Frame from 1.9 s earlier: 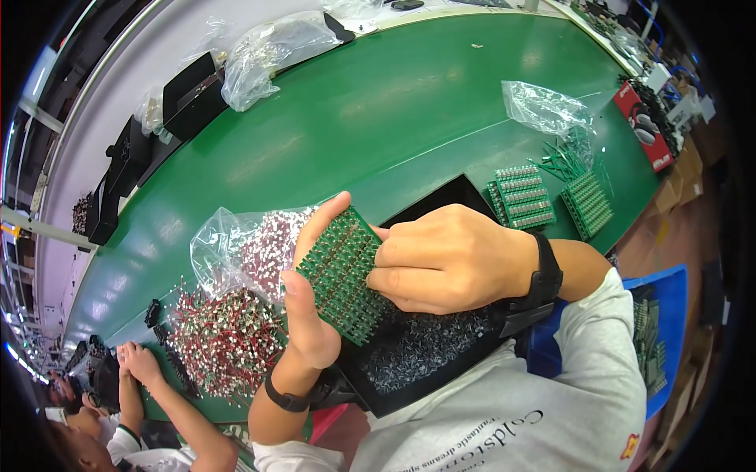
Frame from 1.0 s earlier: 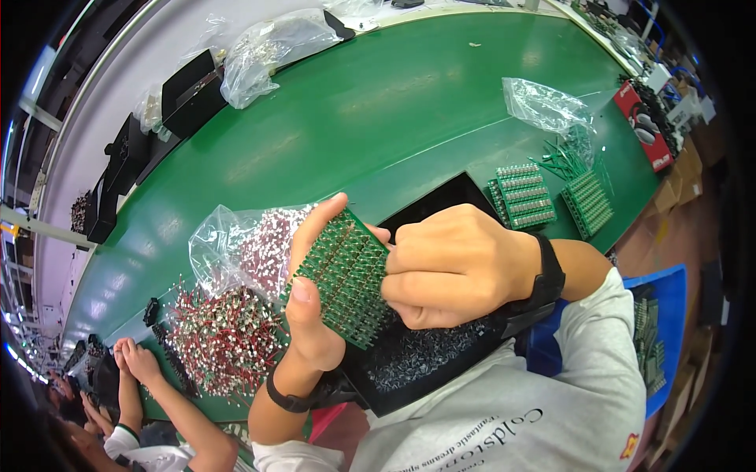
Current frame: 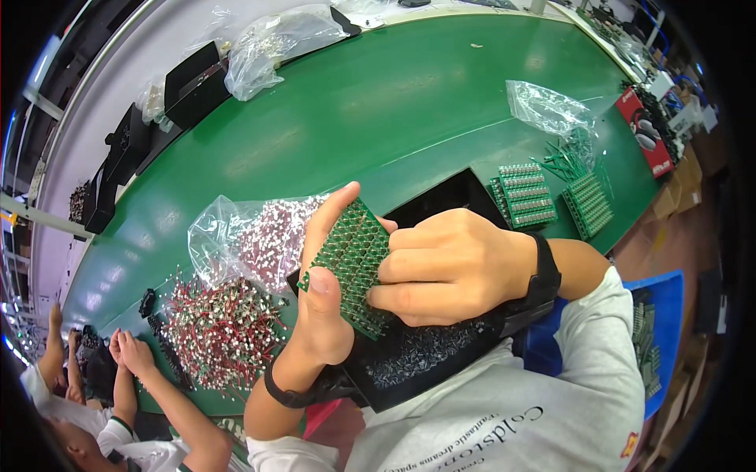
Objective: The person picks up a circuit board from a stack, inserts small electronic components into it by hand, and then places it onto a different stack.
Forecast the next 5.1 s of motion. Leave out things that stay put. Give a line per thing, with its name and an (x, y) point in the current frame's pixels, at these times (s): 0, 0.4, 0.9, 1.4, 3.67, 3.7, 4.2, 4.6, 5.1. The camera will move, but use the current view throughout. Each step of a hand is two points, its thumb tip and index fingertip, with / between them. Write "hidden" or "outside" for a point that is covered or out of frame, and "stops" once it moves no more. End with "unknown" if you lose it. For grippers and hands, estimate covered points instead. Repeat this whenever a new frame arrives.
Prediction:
left hand: (312, 270)/(350, 185) (312, 279)/(352, 187) (319, 279)/(355, 188) (347, 306)/(358, 191) (308, 296)/(347, 182) (309, 298)/(348, 181) (305, 295)/(347, 182) (291, 295)/(347, 180) (278, 295)/(346, 180)
right hand: (398, 295)/(390, 291) (403, 294)/(397, 292) (406, 304)/(402, 300) (406, 312)/(399, 303) (405, 321)/(397, 312) (406, 321)/(398, 313) (402, 315)/(393, 309) (402, 307)/(398, 302) (401, 305)/(397, 296)

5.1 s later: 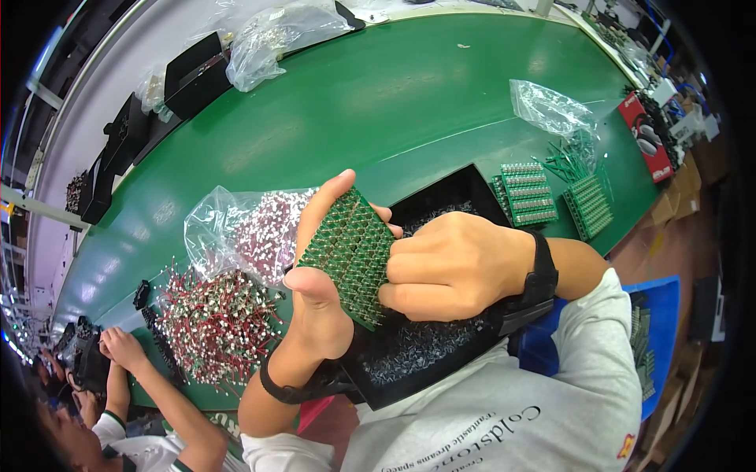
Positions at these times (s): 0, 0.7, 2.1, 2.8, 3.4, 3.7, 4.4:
green circuit board panel: (350, 256) (346, 258) (341, 262) (337, 262) (333, 263) (361, 262) (398, 274)
left hand: (276, 287)/(347, 172) (263, 284)/(345, 175) (254, 283)/(335, 177) (237, 285)/(333, 178) (228, 281)/(324, 176) (411, 289)/(320, 172) (422, 323)/(349, 254)
right hand: (400, 301)/(397, 292) (407, 293)/(404, 286) (404, 272)/(408, 267) (415, 263)/(419, 261) (407, 250)/(406, 253) (417, 242)/(374, 209) (455, 249)/(408, 202)

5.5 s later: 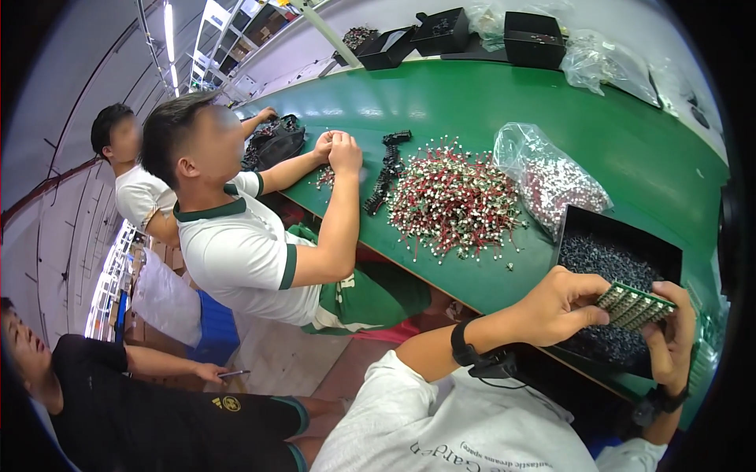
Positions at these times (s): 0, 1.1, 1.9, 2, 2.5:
green circuit board panel: (634, 307) (626, 315) (628, 328) (628, 335) (622, 342)
left hand: (601, 318)/(613, 302) (600, 322)/(622, 284) (594, 339)/(622, 310) (594, 343)/(623, 316) (593, 352)/(623, 337)
right hand: (650, 332)/(660, 289) (642, 337)/(653, 298) (637, 347)/(647, 303) (635, 360)/(643, 303) (634, 382)/(625, 303)

